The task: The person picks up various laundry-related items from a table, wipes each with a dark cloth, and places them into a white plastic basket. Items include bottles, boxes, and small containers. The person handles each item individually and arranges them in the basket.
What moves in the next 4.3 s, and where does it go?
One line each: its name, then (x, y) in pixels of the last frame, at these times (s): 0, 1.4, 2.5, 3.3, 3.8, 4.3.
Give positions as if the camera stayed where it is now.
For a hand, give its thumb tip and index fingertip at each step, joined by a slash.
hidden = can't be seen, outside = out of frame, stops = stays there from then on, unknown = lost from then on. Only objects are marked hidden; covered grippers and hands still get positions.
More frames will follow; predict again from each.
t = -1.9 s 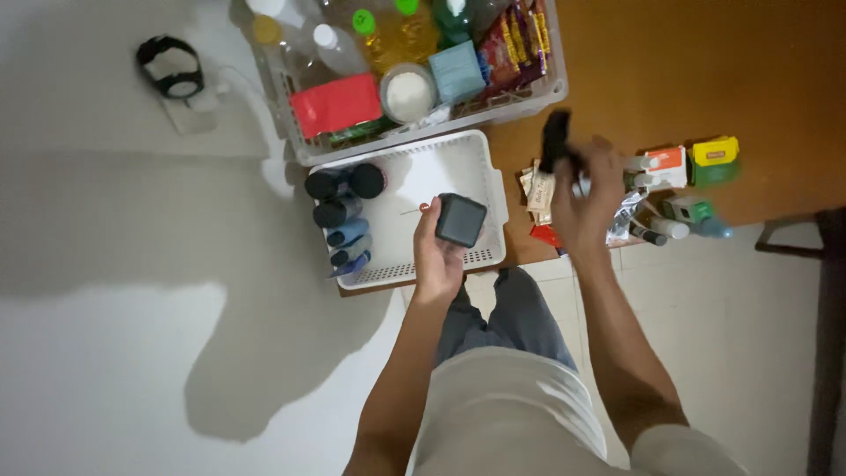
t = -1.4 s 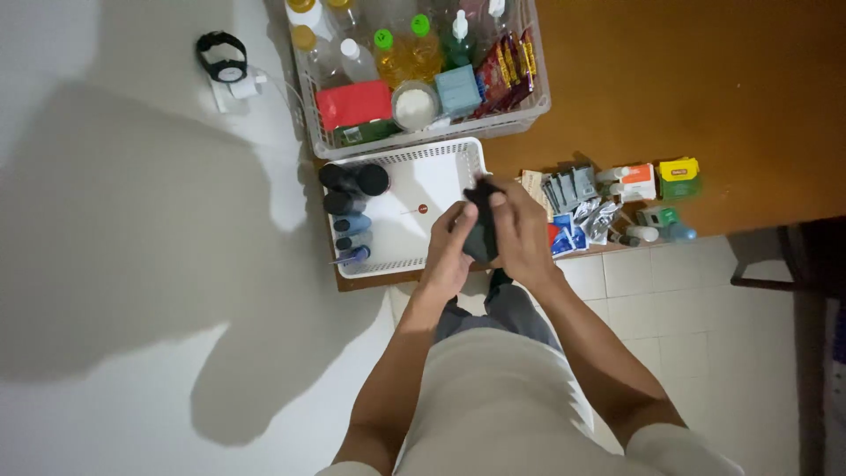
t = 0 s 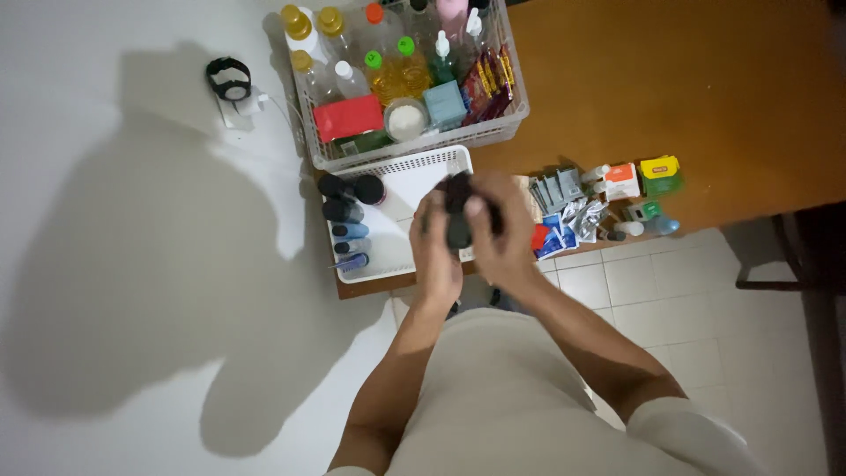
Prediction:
dark green square container: (456, 230) (459, 230) (473, 229) (509, 225) (484, 206) (440, 217)
black cloth: (464, 196) (474, 196) (496, 201) (516, 200) (513, 207) (527, 138)
left hand: (433, 198)/(449, 185) (463, 237)/(425, 206) (486, 235)/(453, 222) (531, 224)/(507, 201) (460, 192)/(474, 192) (420, 207)/(425, 208)
right hand: (482, 192)/(486, 180) (497, 187)/(462, 181) (503, 202)/(486, 198) (531, 200)/(508, 201) (525, 203)/(506, 189) (520, 142)/(532, 115)

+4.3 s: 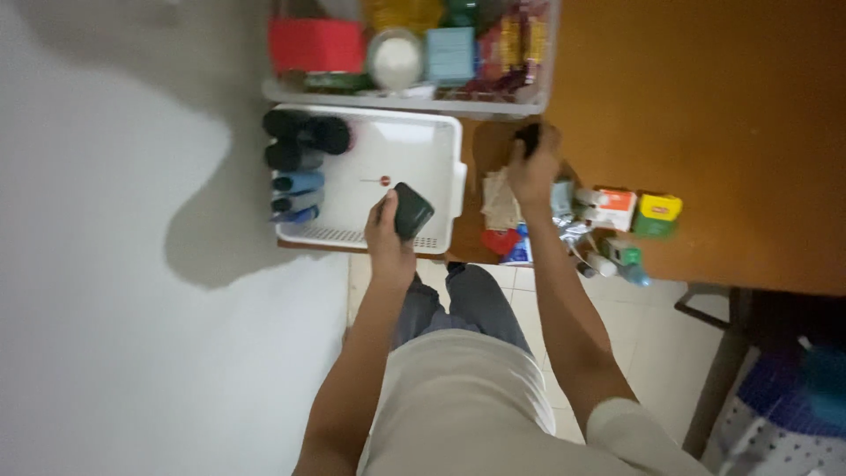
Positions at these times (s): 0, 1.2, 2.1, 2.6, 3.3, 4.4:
dark green square container: (410, 212) (341, 175) (340, 175) (322, 187) stops
black cloth: (529, 138) (522, 149) (522, 149) (522, 149) (522, 149) (524, 162)
small green and white box: (623, 253) (623, 253) (623, 253) (623, 253) (604, 251) (466, 218)
left hand: (389, 198)/(396, 195) (326, 194)/(331, 183) (331, 196)/(340, 187) (437, 252)/(444, 244) (580, 280)/(586, 266) (490, 230)/(480, 199)
right hand: (520, 143)/(542, 116) (330, 180)/(351, 164) (336, 182)/(353, 163) (469, 270)/(476, 250) (610, 261)/(634, 261) (524, 188)/(539, 169)

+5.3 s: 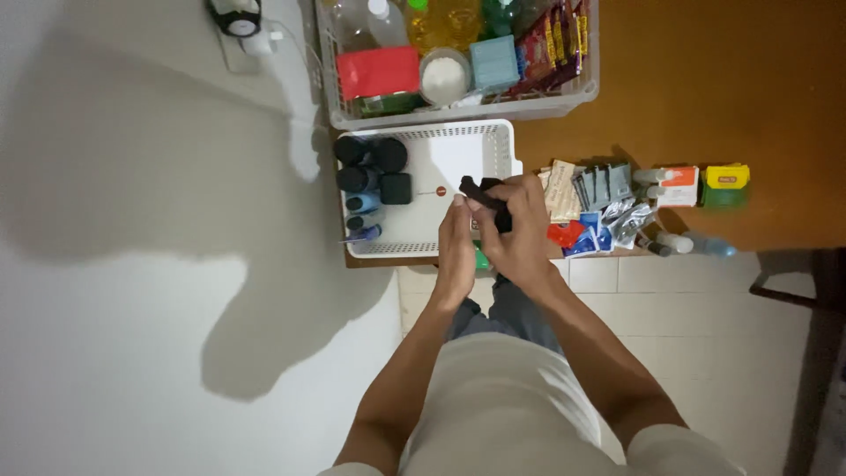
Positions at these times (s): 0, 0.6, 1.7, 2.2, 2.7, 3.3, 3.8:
black cloth: (489, 201) (448, 230) (464, 257) (463, 241) (466, 264) (469, 236) (511, 238)
small green and white box: (481, 251) (444, 266) (448, 237) (453, 279) (442, 247) (450, 257) (469, 222)
left hand: (457, 197)/(482, 196) (415, 232)/(439, 214) (422, 233)/(447, 206) (438, 244)/(464, 231) (416, 228)/(449, 224) (430, 222)/(460, 228) (439, 203)/(469, 193)
right hand: (477, 204)/(490, 192) (463, 276)/(452, 259) (470, 319)/(466, 309) (481, 288)/(480, 279) (478, 315)/(486, 318) (488, 303)/(481, 294) (531, 264)/(534, 257)

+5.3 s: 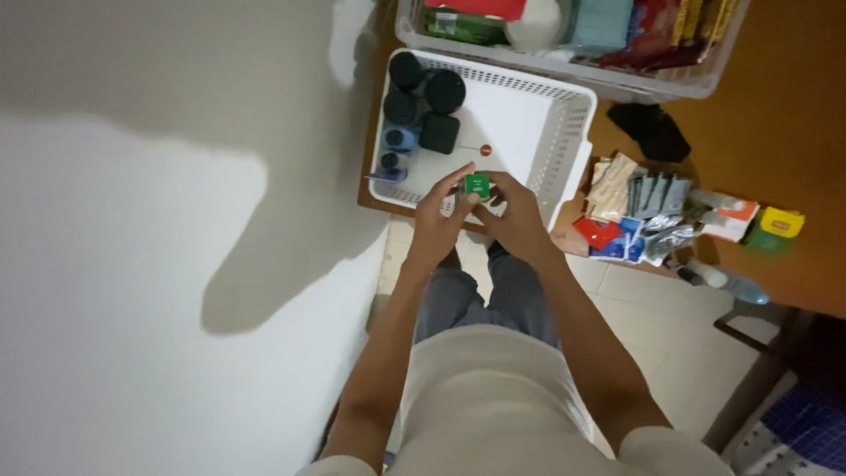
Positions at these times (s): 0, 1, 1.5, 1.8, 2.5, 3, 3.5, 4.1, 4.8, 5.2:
black cloth: (650, 130) (650, 130) (650, 130) (650, 130) (650, 130) (650, 130) (650, 130) (650, 130) (643, 122) (561, 238)
small green and white box: (476, 188) (439, 164) (419, 163) stops
small whitish bottle with green end: (707, 274) (707, 274) (707, 274) (707, 274) (720, 283) (714, 282) (747, 279) (697, 221) (528, 173) (568, 192)
left hand: (476, 197)/(470, 168) (441, 219)/(431, 166) (450, 218)/(446, 176) (530, 236)/(543, 215) (724, 286)/(743, 272) (734, 289)/(736, 279) (744, 292)/(776, 276) (711, 248)/(731, 217) (532, 180)/(521, 140) (568, 223)/(583, 164)
right hand: (475, 206)/(479, 175) (434, 173)/(446, 154) (459, 192)/(470, 168) (550, 245)/(566, 227) (715, 319)/(740, 300) (718, 316)/(741, 291) (751, 325)/(789, 295) (747, 270)/(772, 235) (663, 142)/(673, 130) (584, 238)/(589, 217)

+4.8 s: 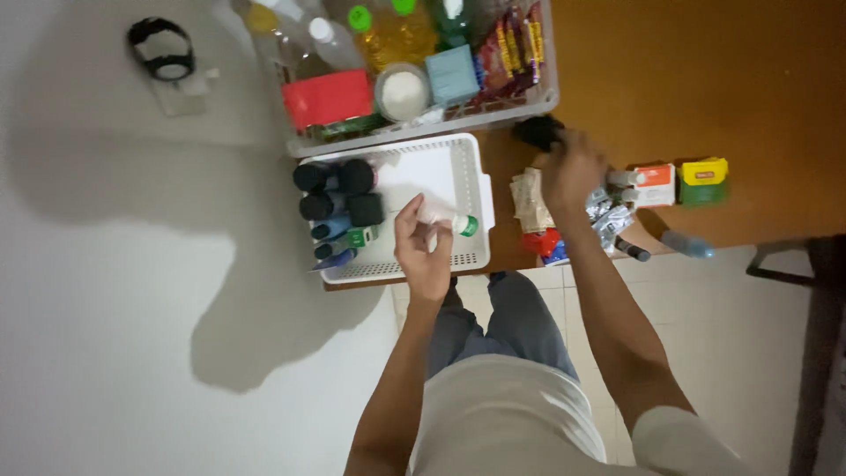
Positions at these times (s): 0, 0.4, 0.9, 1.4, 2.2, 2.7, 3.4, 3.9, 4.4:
black cloth: (539, 132) (474, 272) (477, 269) (455, 271) (493, 272) (486, 269) (484, 274) (432, 301) (470, 273)
small whitish bottle with green end: (447, 218) (464, 230) (466, 283) (443, 271) (462, 257) (458, 241) (469, 293) (423, 253) (459, 291)
left hand: (446, 226)/(423, 198) (468, 260)/(450, 215) (461, 297)/(451, 258) (457, 288)/(444, 258) (469, 281)/(448, 269) (463, 272)/(441, 233) (457, 279)/(472, 270) (394, 249)/(417, 242) (435, 263)/(472, 266)
right hand: (557, 146)/(561, 133) (481, 270)/(473, 253) (465, 281)/(481, 276) (455, 287)/(459, 266) (488, 252)/(478, 250) (484, 285)/(485, 251) (473, 276)/(476, 271) (456, 339)/(430, 326) (479, 307)/(455, 287)

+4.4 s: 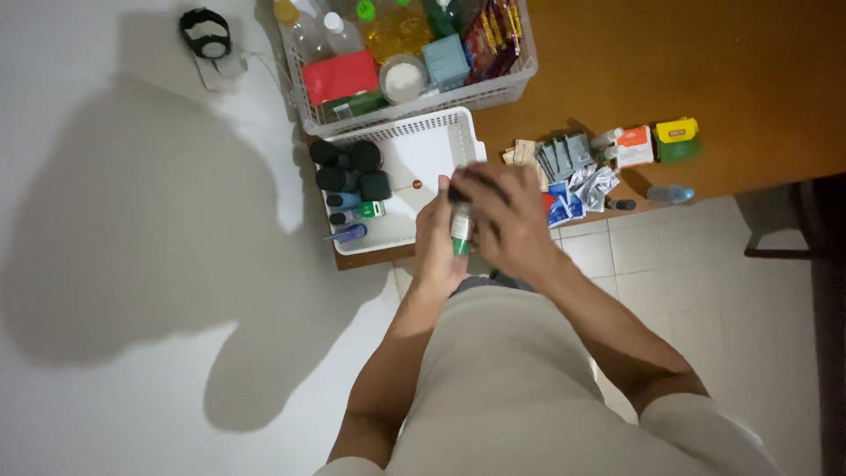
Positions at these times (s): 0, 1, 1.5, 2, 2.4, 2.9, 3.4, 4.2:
black cloth: (469, 185) (552, 231) (571, 230) (583, 169) (543, 179) (545, 185) (527, 203) (556, 197)
small whitish bottle with green end: (461, 226) (505, 192) (524, 183) (536, 193) (506, 174) (513, 222) (489, 196) (519, 176)
left hand: (437, 186)/(472, 191) (477, 171)/(498, 157) (548, 180)/(537, 167) (519, 168)/(544, 158) (498, 166)/(522, 150) (498, 186)/(522, 195) (453, 170)/(502, 163) (531, 182)/(511, 167)
right hand: (478, 210)/(455, 182) (537, 209)/(527, 196) (559, 193)/(542, 188) (563, 174)/(570, 150) (527, 209)/(525, 178) (520, 191)/(515, 173) (506, 220)/(513, 181) (540, 188)/(534, 171)

